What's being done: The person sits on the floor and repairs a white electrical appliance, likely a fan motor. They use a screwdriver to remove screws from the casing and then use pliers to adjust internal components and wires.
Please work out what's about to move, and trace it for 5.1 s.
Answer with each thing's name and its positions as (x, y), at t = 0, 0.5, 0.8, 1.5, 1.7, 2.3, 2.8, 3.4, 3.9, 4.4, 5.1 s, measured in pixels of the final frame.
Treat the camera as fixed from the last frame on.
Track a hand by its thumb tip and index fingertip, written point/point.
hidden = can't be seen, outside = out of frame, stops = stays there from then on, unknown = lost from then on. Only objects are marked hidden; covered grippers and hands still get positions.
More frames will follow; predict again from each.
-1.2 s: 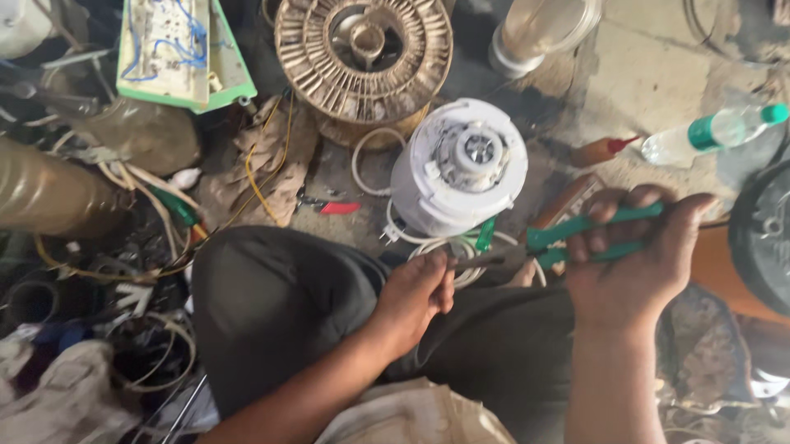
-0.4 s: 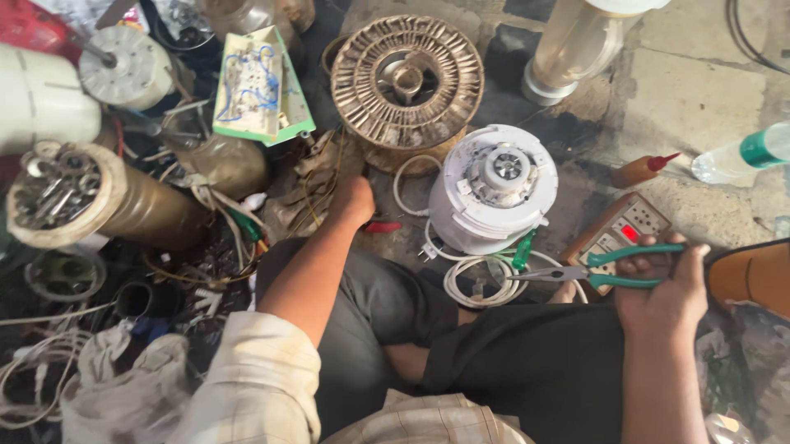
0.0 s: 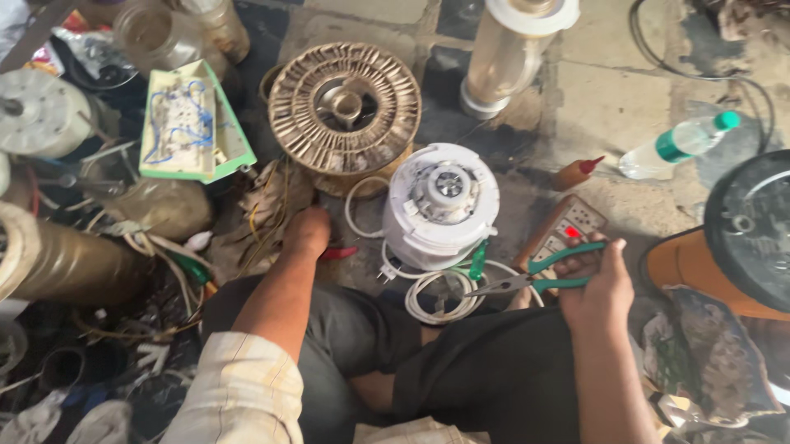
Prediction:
green-handled long-nose pliers: (533, 277) (528, 273) (488, 286) (530, 241) (527, 239) (524, 241) (517, 240) (516, 238) (515, 237) (517, 232) (515, 242)
left hand: (319, 221)/(321, 224) (329, 218)/(325, 216) (460, 305)/(467, 288) (426, 212)/(411, 160) (444, 213)/(433, 154) (437, 212)/(429, 164) (434, 215)/(427, 165) (440, 208)/(433, 157) (439, 201)/(431, 158) (438, 202)/(429, 160) (432, 204)/(421, 159)
right hand: (622, 242)/(592, 239) (617, 244)/(590, 232) (572, 271)/(552, 253) (546, 279)/(540, 252) (540, 272)/(533, 245) (535, 270)/(528, 241) (522, 271)/(514, 248) (523, 267)/(515, 244) (526, 267)/(518, 238) (530, 261)/(522, 233) (522, 268)/(515, 243)

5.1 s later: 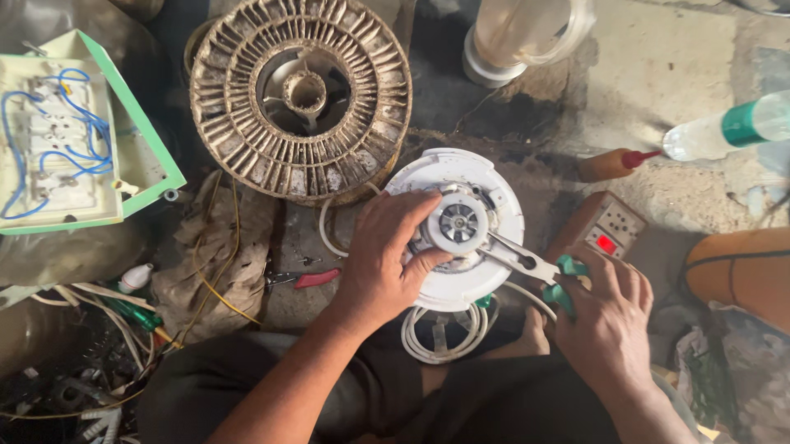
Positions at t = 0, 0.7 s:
green-handled long-nose pliers: (554, 276) (621, 271)
right hand: (562, 311)/(555, 279) (602, 298)/(602, 277)

